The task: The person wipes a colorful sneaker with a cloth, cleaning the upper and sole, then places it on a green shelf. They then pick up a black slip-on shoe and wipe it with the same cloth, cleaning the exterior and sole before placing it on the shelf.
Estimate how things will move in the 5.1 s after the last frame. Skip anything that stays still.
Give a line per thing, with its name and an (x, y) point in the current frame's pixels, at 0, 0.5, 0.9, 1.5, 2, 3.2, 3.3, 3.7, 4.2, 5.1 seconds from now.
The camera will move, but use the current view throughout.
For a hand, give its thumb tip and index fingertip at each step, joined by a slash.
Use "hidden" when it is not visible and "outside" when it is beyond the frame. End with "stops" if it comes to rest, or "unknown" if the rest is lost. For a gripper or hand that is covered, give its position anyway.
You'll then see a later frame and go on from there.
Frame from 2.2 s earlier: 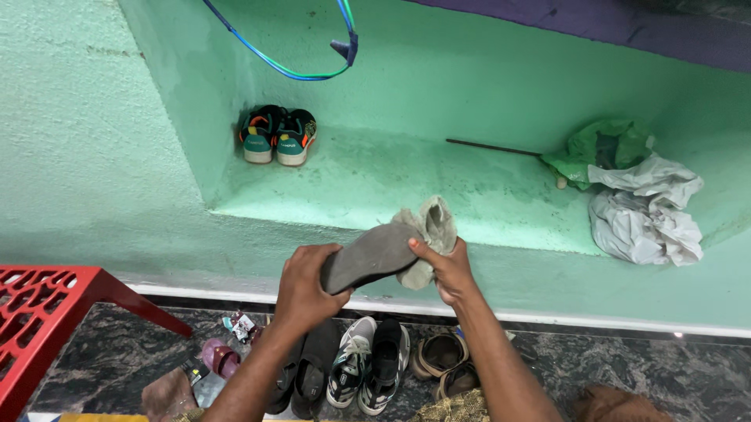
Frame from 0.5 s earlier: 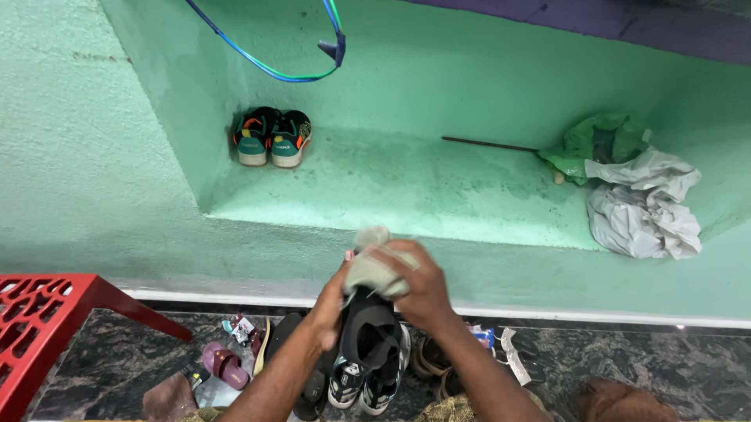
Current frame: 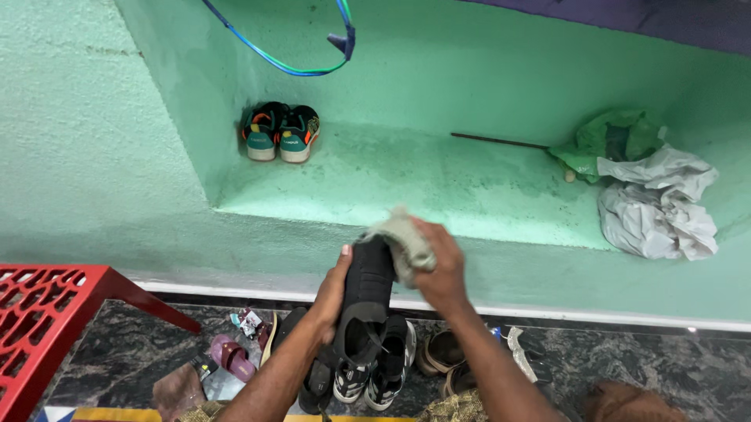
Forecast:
black slip-on shoe: (366, 298) (344, 269) (347, 292) (347, 285) (321, 285) (334, 230) (341, 231) (327, 225) (352, 248) (391, 221)
pale grey-green cloth: (405, 244) (371, 324) (355, 270) (391, 243) (369, 299) (390, 311) (382, 305) (402, 308) (398, 300) (400, 333)
left hand: (345, 248)/(377, 270) (313, 233)/(352, 250) (325, 239)/(354, 257) (333, 239)/(364, 258) (296, 230)/(329, 240) (347, 262)/(335, 214) (342, 260)/(336, 217) (321, 244)/(330, 212) (327, 258)/(347, 224) (332, 250)/(320, 228)
right hand: (399, 253)/(406, 219) (369, 327)/(360, 321) (360, 295)/(354, 270) (396, 247)/(407, 233) (363, 310)/(360, 304) (407, 252)/(415, 283) (410, 248)/(408, 273) (399, 258)/(412, 284) (390, 266)/(419, 221) (379, 262)/(422, 232)

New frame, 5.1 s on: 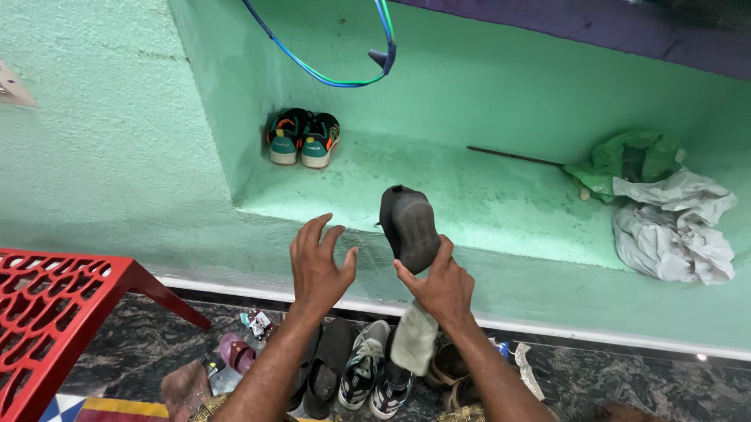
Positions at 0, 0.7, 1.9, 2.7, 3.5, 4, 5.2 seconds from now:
black slip-on shoe: (410, 227) (343, 260) (357, 278) (377, 269) (352, 270) (369, 275) (381, 291)
pale grey-green cloth: (414, 338) (392, 364) (402, 276) (414, 276) (440, 293) (380, 319) (374, 339)
left hand: (352, 252)/(341, 231) (356, 247)/(325, 242) (350, 237)/(378, 247) (369, 249)/(379, 243) (326, 228)/(354, 241) (364, 251)/(373, 251) (376, 260)/(379, 250)
right hand: (396, 267)/(440, 239) (380, 329)/(407, 291) (369, 328)/(387, 281) (394, 290)/(391, 274) (460, 262)/(450, 257) (367, 341)/(368, 288) (379, 332)/(380, 327)

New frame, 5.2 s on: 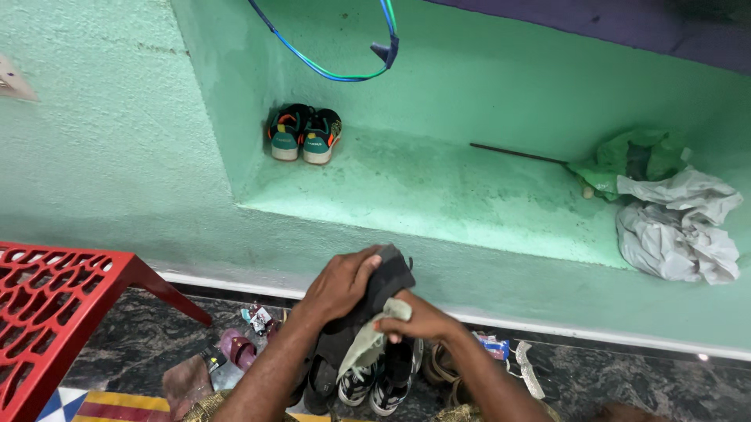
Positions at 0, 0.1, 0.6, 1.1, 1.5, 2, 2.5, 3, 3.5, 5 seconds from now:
black slip-on shoe: (381, 287) (380, 280) (348, 271) (376, 305) (363, 324) (353, 313) (366, 304) (385, 315) (389, 296) (383, 306)
pale grey-green cloth: (373, 335) (379, 327) (418, 246) (432, 239) (389, 275) (384, 284) (435, 253) (425, 287) (425, 287) (446, 253)
left hand: (377, 256)/(380, 246) (373, 250)/(377, 238) (330, 226)/(324, 232) (372, 250)/(379, 250) (375, 260)/(382, 252) (357, 249)/(361, 245) (359, 246)/(383, 261) (367, 252)/(366, 251) (395, 314)/(393, 296) (394, 299)/(388, 263)
right hand: (378, 328)/(379, 323) (388, 316)/(387, 310) (420, 278)/(401, 259) (420, 261)/(421, 241) (386, 304)/(377, 286) (383, 311)/(373, 297) (429, 254)/(428, 236) (428, 276)/(424, 250) (414, 270)/(419, 256) (443, 244)/(442, 228)

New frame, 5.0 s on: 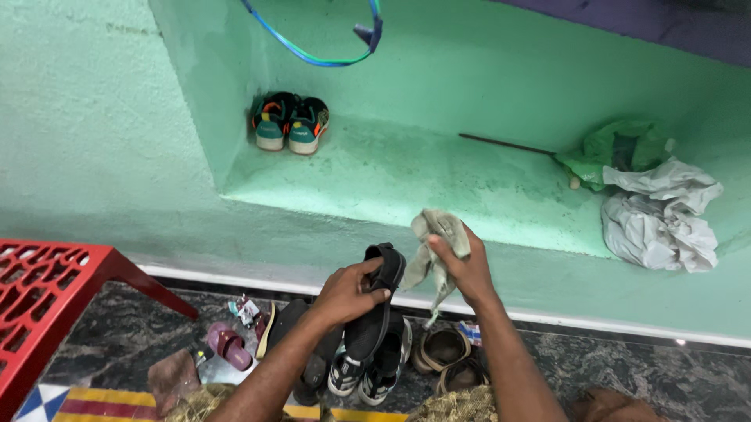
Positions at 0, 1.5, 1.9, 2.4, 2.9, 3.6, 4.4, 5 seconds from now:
black slip-on shoe: (373, 302) (375, 307) (361, 305) (370, 291) (340, 261) (360, 281) (340, 270) (312, 239)
pale grey-green cloth: (437, 249) (418, 260) (388, 288) (432, 238) (375, 290) (412, 244) (372, 285) (348, 322)
left hand: (385, 296)/(379, 259) (385, 310)/(388, 260) (372, 306)/(381, 251) (371, 299)/(374, 246) (345, 258)/(342, 217) (366, 253)/(360, 233) (341, 233)/(348, 229) (290, 218)/(290, 201)
right hand: (433, 240)/(432, 224) (405, 261)/(407, 245) (382, 308)/(372, 287) (420, 244)/(425, 225) (374, 313)/(366, 284) (407, 272)/(404, 230) (378, 310)/(363, 271) (359, 352)/(335, 312)

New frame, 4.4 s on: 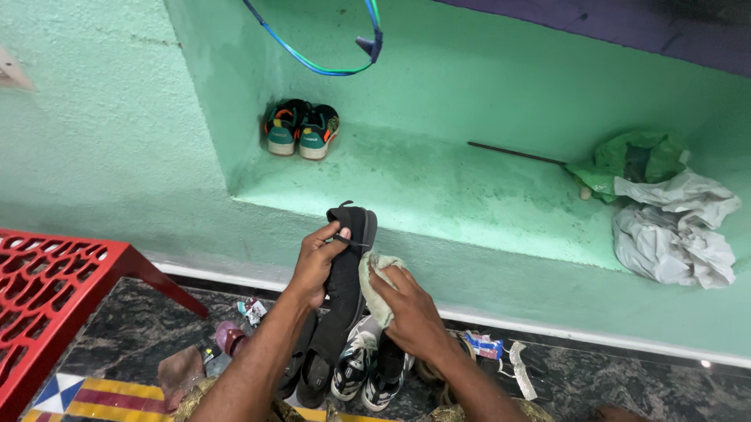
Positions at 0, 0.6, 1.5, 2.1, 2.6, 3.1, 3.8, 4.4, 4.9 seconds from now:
black slip-on shoe: (347, 270) (321, 239) (379, 259) (388, 248) (372, 258) (368, 247) (348, 244) (357, 232) (391, 274)
pale grey-green cloth: (378, 285) (353, 321) (421, 269) (432, 263) (401, 252) (392, 262) (364, 293) (416, 255) (457, 235)
left hand: (349, 234)/(356, 230) (300, 217)/(301, 201) (360, 244)/(357, 260) (376, 270)/(356, 231) (371, 257)/(361, 243) (366, 250)/(357, 233) (339, 234)/(326, 246) (335, 227)/(350, 228) (371, 259)/(390, 262)
right hand: (384, 311)/(370, 271) (363, 351)/(341, 310) (400, 277)/(413, 240) (419, 250)/(424, 236) (400, 276)/(400, 260) (400, 288)/(383, 253) (380, 321)/(352, 287) (421, 280)/(419, 246) (451, 231)/(467, 210)

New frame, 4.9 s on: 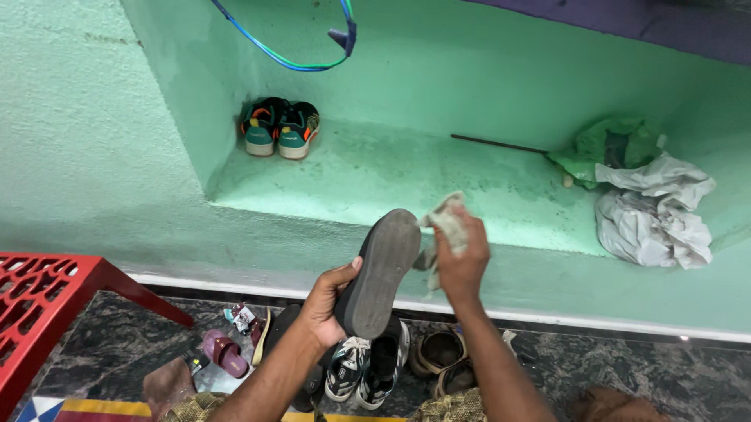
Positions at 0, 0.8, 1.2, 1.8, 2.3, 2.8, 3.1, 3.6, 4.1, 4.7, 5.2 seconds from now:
black slip-on shoe: (379, 274) (386, 287) (404, 259) (417, 259) (397, 284) (385, 299) (384, 279) (389, 292) (384, 295) (359, 255) (336, 244)
pale grey-green cloth: (444, 232) (461, 240) (433, 227) (441, 218) (422, 225) (389, 259) (442, 237) (451, 229) (412, 241) (377, 282) (387, 276)
left hand: (358, 261)/(377, 263) (370, 278)/(373, 272) (390, 297)/(376, 270) (371, 283)/(371, 267) (382, 267)/(412, 292) (368, 265)/(393, 270) (373, 262)/(391, 270) (385, 281)/(392, 268) (386, 294)/(378, 262) (349, 246)/(353, 234) (319, 231)/(341, 239)
right hand: (437, 229)/(452, 207) (458, 226)/(466, 213) (429, 240)/(423, 238) (464, 224)/(443, 226) (444, 229)/(423, 230) (389, 279)/(382, 263) (434, 238)/(439, 221) (445, 229)/(453, 211) (413, 247)/(410, 229) (372, 290)/(368, 287) (398, 303)/(388, 279)

